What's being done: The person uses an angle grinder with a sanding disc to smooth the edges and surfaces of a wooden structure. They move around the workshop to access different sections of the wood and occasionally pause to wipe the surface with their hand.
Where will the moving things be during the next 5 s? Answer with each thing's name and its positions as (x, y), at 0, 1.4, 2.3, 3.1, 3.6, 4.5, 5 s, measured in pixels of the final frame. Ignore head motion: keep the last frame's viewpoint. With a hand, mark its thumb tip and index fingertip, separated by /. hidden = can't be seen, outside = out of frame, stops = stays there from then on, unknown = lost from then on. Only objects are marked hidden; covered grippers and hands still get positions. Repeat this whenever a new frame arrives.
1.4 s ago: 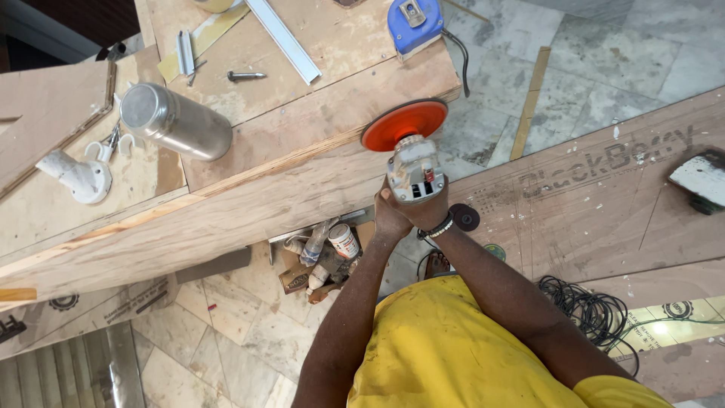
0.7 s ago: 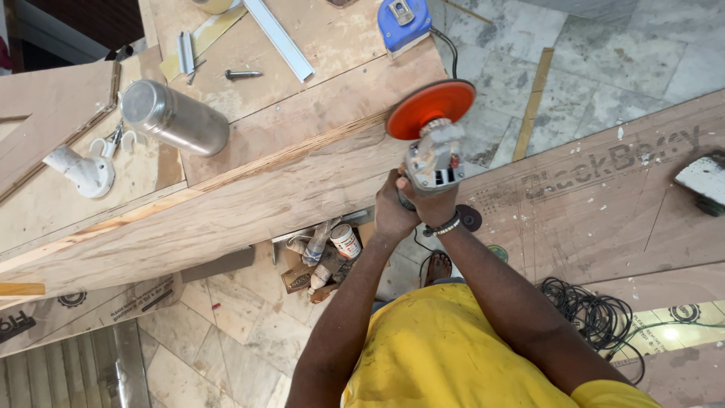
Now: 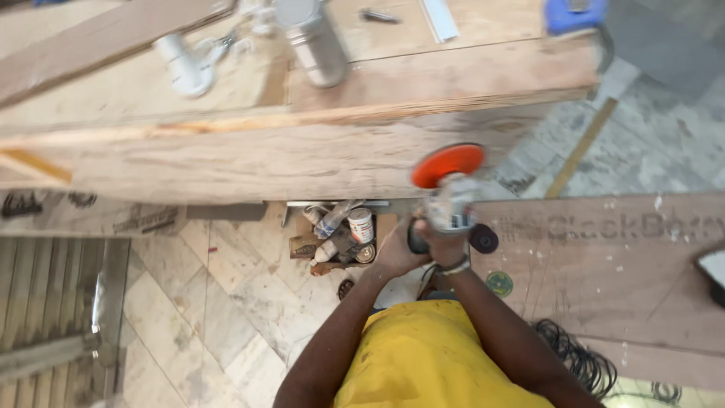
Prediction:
angle grinder with orange sanding disc: (449, 202) (308, 212) (161, 175) (222, 178) (267, 178) (303, 214) (417, 302)
left hand: (432, 255)/(418, 221) (98, 146)/(111, 148) (198, 217)/(206, 194) (239, 216)/(240, 191) (256, 222)/(260, 187) (283, 262)/(287, 219) (353, 328)/(367, 295)
right hand: (413, 221)/(425, 203) (279, 227)/(303, 206) (109, 203)/(129, 179) (171, 191)/(193, 182) (230, 188)/(259, 179) (272, 226)/(297, 214) (395, 292)/(403, 289)

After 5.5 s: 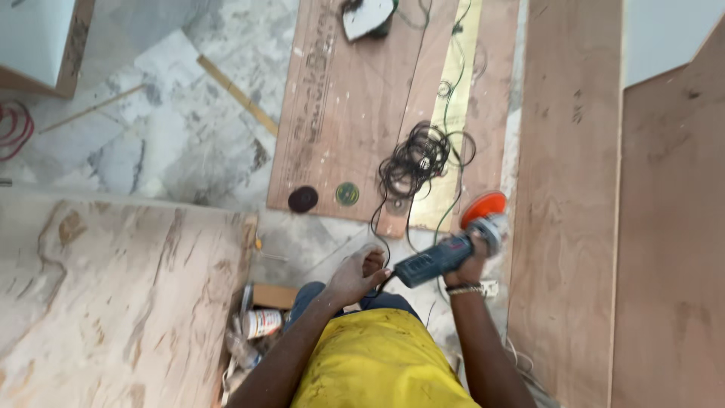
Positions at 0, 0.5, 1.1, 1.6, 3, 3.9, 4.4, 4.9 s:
angle grinder with orange sanding disc: (470, 238) (488, 212) (352, 29) outside outside outside outside outside
left hand: (388, 274)/(381, 255) (380, 190)/(376, 185) (311, 78)/(322, 84) outside/(257, 0) outside outside outside outside
right hand: (474, 233)/(467, 232) (495, 205)/(479, 203) (346, 29)/(343, 38) outside outside outside outside outside

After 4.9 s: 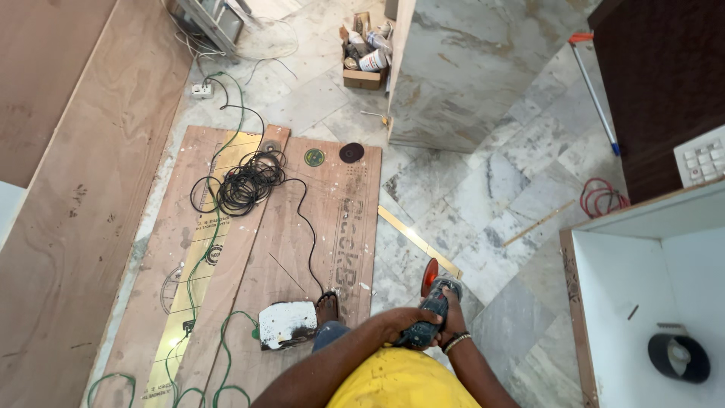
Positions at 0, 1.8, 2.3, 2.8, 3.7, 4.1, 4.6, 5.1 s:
angle grinder with orange sanding disc: (436, 299) hidden hidden (420, 297) (358, 136) (311, 68) outside outside

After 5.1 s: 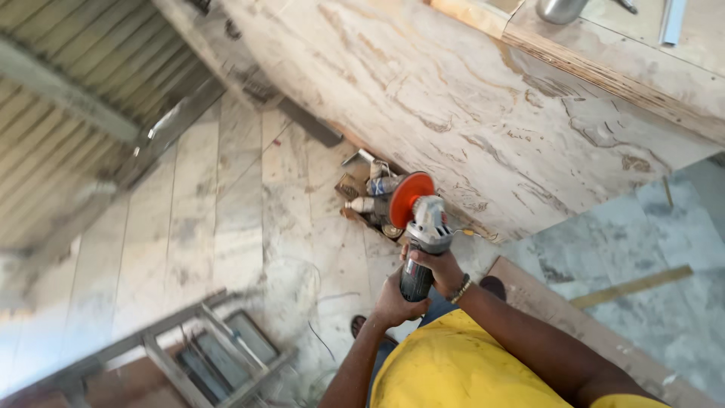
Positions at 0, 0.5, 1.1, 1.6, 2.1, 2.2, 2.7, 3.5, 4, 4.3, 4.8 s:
angle grinder with orange sanding disc: (425, 228) (442, 170) (449, 100) (434, 91) (438, 94) (442, 94) (450, 97) (437, 87) (453, 93) (456, 93) (453, 88)
left hand: (428, 303)/(420, 275) (414, 211)/(410, 181) (412, 127)/(425, 99) (412, 115)/(418, 91) (410, 115)/(418, 92) (411, 116)/(421, 92) (414, 119)/(422, 94) (411, 112)/(418, 86) (413, 116)/(423, 87) (415, 116)/(423, 88) (411, 111)/(420, 83)
right hand: (414, 258)/(409, 240) (406, 177)/(424, 162) (413, 88)/(437, 90) (401, 76)/(424, 77) (405, 75)/(431, 78) (409, 75)/(435, 79) (416, 81)/(441, 85) (403, 72)/(427, 74) (419, 77)/(442, 80) (419, 74)/(443, 79) (415, 69)/(437, 74)

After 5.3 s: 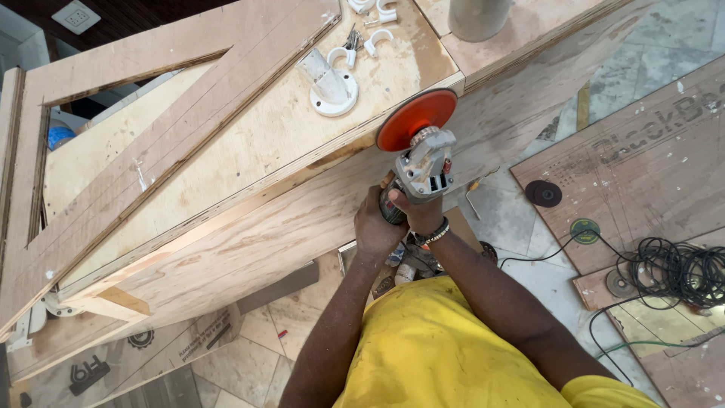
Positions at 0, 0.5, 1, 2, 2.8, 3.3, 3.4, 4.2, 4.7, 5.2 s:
angle grinder with orange sanding disc: (421, 165) (403, 167) (372, 186) (402, 170) (394, 169) (529, 194) (531, 203) (559, 212) (534, 200) (423, 194)
left hand: (410, 216)/(386, 192) (396, 215)/(373, 194) (381, 221)/(358, 201) (399, 220)/(374, 194) (395, 218)/(372, 193) (382, 188)/(369, 177) (373, 158)/(345, 145) (492, 81)/(468, 58) (364, 143)/(354, 129) (398, 279)/(369, 230)
right hand: (388, 196)/(397, 171) (373, 201)/(384, 176) (342, 218)/(353, 195) (371, 203)/(384, 173) (364, 204)/(374, 177) (500, 209)/(509, 189) (502, 216)/(510, 197) (530, 225)/(538, 206) (505, 214)/(514, 193) (393, 224)/(403, 196)

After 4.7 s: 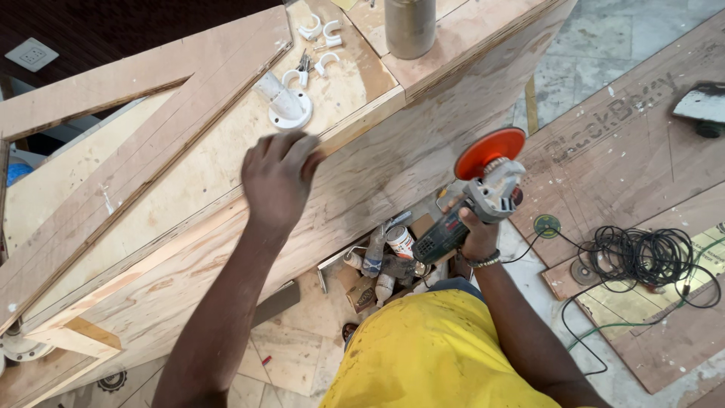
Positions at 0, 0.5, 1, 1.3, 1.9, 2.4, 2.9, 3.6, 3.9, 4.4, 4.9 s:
angle grinder with orange sanding disc: (485, 195) (385, 199) (313, 228) (350, 203) (494, 134) (575, 236) (680, 236) outside outside outside outside
left hand: (324, 154)/(313, 142) (372, 282)/(340, 238) (359, 255)/(346, 235) (378, 237)/(366, 218) (472, 203)/(447, 173) (518, 305)/(503, 275) (482, 242)/(462, 201) outside outside outside outside
right hand: (461, 210)/(467, 191) (360, 229)/(368, 203) (297, 261)/(305, 228) (330, 236)/(339, 207) (468, 164)/(469, 145) (569, 238)/(553, 236) (689, 234)/(666, 226) outside outside outside outside

